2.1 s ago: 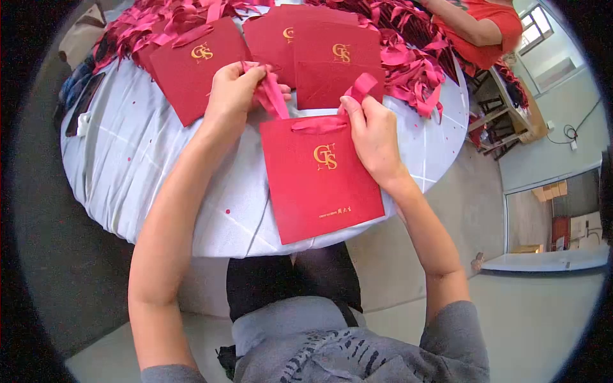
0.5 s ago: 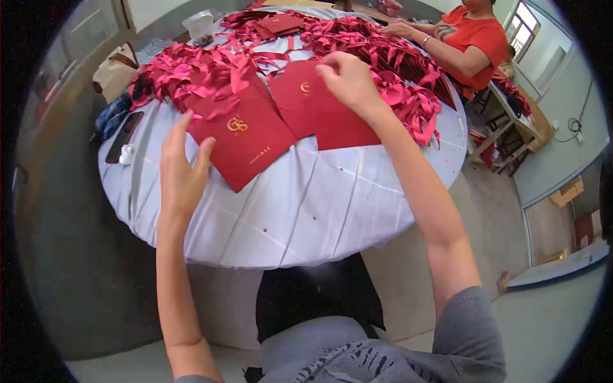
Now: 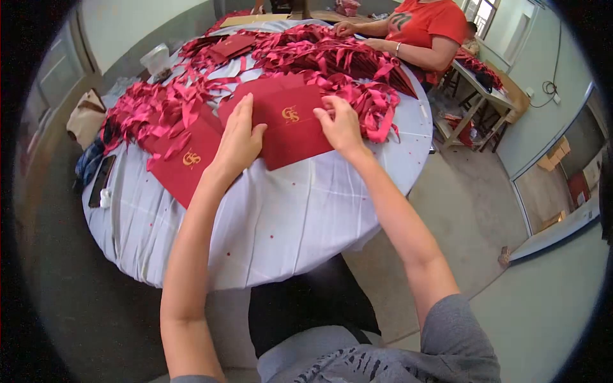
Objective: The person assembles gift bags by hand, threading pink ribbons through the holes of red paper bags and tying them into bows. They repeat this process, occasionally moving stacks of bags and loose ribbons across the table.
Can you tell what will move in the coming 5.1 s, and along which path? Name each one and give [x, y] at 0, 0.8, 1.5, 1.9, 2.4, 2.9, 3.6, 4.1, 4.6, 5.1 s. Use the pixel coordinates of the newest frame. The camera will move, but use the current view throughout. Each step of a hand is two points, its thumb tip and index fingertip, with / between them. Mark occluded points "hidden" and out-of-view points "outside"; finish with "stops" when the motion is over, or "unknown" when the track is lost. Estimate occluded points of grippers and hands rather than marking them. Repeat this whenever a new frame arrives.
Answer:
red gift bag with gold logo: [292, 126] [298, 132] [292, 127] [300, 185] [278, 178] [281, 164] [280, 180] [278, 179] [295, 148] [299, 148]
pink ribbon: hidden hidden hidden [379, 130] [359, 179] [370, 167] [300, 165] [297, 181] [293, 185] [299, 184]
left hand: [260, 124]/[249, 93] [274, 124]/[292, 96] [254, 116]/[255, 104] [263, 162]/[261, 161] [238, 154]/[239, 150] [228, 154]/[237, 138] [240, 160]/[251, 140] [251, 164]/[255, 146] [253, 165]/[259, 149] [257, 167]/[262, 149]
right hand: [316, 109]/[325, 99] [326, 109]/[321, 97] [376, 90]/[378, 88] [368, 150]/[376, 151] [353, 165]/[362, 163] [360, 136]/[362, 132] [270, 161]/[271, 162] [269, 169]/[282, 170] [270, 168]/[281, 170] [277, 169]/[290, 169]

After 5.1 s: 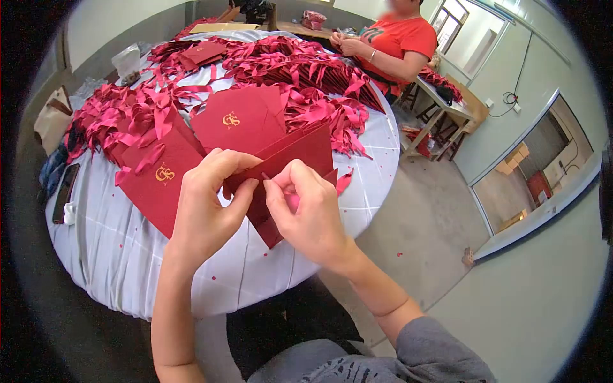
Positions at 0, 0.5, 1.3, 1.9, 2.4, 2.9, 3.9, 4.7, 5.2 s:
red gift bag with gold logo: [287, 163] [291, 165] [278, 198] [281, 201] [300, 203] [326, 202] [323, 188] [315, 177] [321, 178]
pink ribbon: [292, 200] [293, 197] [296, 186] [352, 176] [317, 221] [321, 225] [296, 187] [307, 190] [311, 190]
left hand: [248, 183]/[254, 163] [250, 184]/[260, 165] [251, 181]/[262, 164] [265, 188]/[278, 169] [275, 196]/[287, 181] [298, 199]/[297, 183] [299, 187]/[305, 169] [282, 167]/[286, 159] [288, 162]/[286, 157]
right hand: [269, 185]/[283, 185] [272, 186]/[286, 183] [270, 178]/[280, 175] [283, 183]/[293, 178] [306, 177]/[300, 171] [298, 175]/[292, 177] [256, 92]/[252, 99] [323, 208]/[330, 202] [341, 213]/[340, 209]

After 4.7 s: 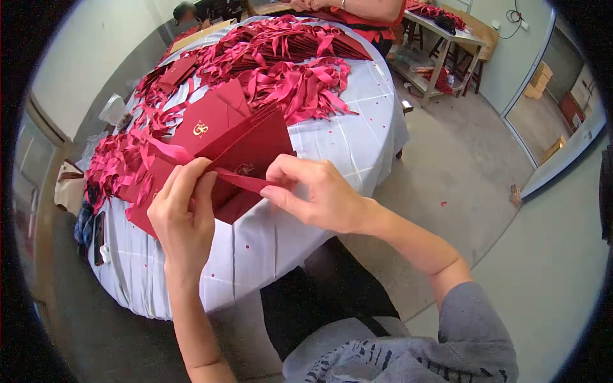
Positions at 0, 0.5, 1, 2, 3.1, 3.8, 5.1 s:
red gift bag with gold logo: [245, 168] [256, 165] [261, 170] [259, 171] [247, 198] [265, 186] [291, 182]
pink ribbon: [244, 182] [262, 177] [283, 174] [280, 191] [234, 210] [278, 221] [326, 202]
left hand: [207, 171]/[205, 164] [213, 164]/[209, 160] [213, 167]/[212, 157] [236, 148]/[237, 137] [224, 163]/[232, 151] [248, 176]/[250, 156] [273, 172]/[262, 147]
right hand: [266, 195]/[277, 186] [303, 191]/[303, 187] [332, 185]/[333, 172] [388, 145]/[368, 152] [251, 168]/[262, 173] [282, 173]/[292, 178] [287, 159]/[288, 152]

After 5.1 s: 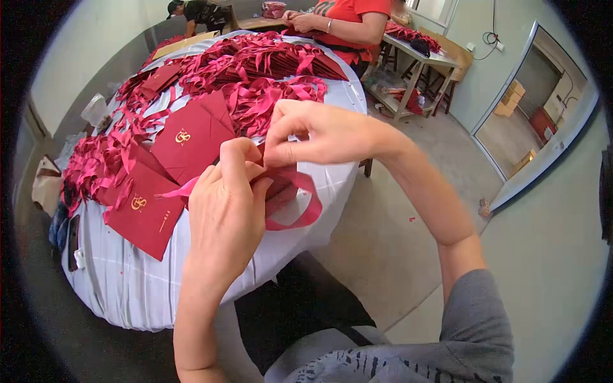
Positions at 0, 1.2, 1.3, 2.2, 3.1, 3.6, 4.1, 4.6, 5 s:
red gift bag with gold logo: [278, 187] [287, 178] [287, 177] [287, 180] [283, 182] [285, 179] [286, 178] [285, 186] [281, 180]
pink ribbon: [308, 206] [268, 141] [268, 140] [279, 163] [271, 151] [276, 131] [262, 130] [262, 130] [251, 138]
left hand: [260, 177]/[253, 152] [256, 180]/[260, 166] [256, 177]/[259, 165] [265, 180]/[257, 182] [264, 180]/[261, 172] [275, 184]/[264, 171] [263, 176]/[262, 169] [264, 167]/[255, 173] [263, 164]/[254, 171]
right hand: [274, 165]/[274, 160] [279, 82]/[248, 100] [278, 115]/[243, 135] [287, 154]/[256, 152] [267, 129]/[264, 115] [299, 144]/[262, 130] [276, 148]/[259, 142] [256, 133]/[270, 126] [262, 144]/[253, 138]

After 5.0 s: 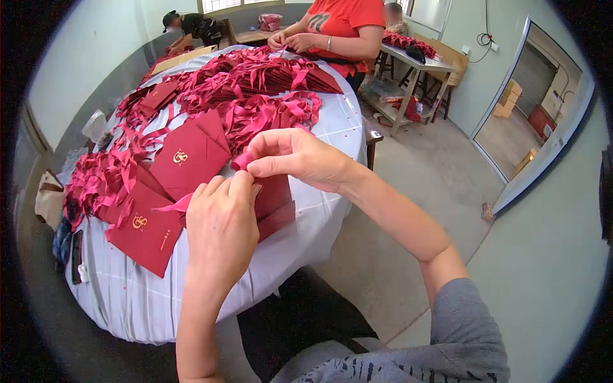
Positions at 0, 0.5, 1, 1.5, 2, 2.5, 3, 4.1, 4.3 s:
red gift bag with gold logo: [272, 203] [269, 203] [242, 218] [247, 229] [255, 239] [248, 260] [239, 268] [262, 274] [264, 274]
pink ribbon: [241, 162] [244, 152] [224, 204] [227, 218] [229, 228] [225, 228] [222, 235] [239, 204] [236, 201]
left hand: [254, 188]/[246, 195] [248, 186]/[241, 194] [147, 176]/[149, 177] [184, 218]/[186, 205] [197, 211]/[211, 213] [204, 190]/[199, 197] [201, 200]/[197, 205] [254, 260]/[255, 224] [259, 258]/[255, 220]
right hand: [253, 168]/[244, 161] [251, 168]/[253, 157] [240, 149]/[251, 147] [243, 165]/[252, 160] [238, 179]/[248, 175] [237, 203]/[252, 197] [236, 216]/[245, 212] [245, 200]/[250, 197] [245, 199]/[250, 194]

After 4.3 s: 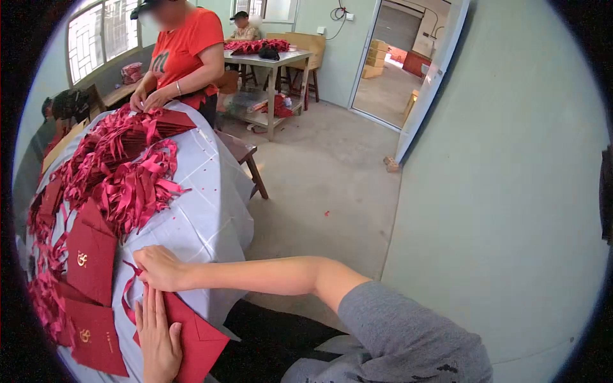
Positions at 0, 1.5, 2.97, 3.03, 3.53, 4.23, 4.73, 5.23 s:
red gift bag with gold logo: [190, 335] [192, 332] [188, 323] [188, 323] [182, 318] [174, 311] [174, 342] [162, 352]
pink ribbon: [131, 282] [136, 299] [135, 297] [135, 297] [132, 292] [129, 286] [123, 301] [113, 322]
left hand: [176, 324]/[156, 291] [181, 325]/[162, 292] [180, 321]/[160, 290] [180, 320]/[160, 289] [177, 323]/[157, 297] [158, 317]/[151, 296] [149, 315]/[140, 292] [136, 322]/[123, 295]
right hand: [145, 274]/[146, 267] [136, 262]/[142, 259] [136, 264]/[136, 260] [135, 265]/[136, 259] [141, 286]/[135, 270] [131, 269]/[139, 266] [129, 261]/[137, 276] [130, 298]/[121, 293]

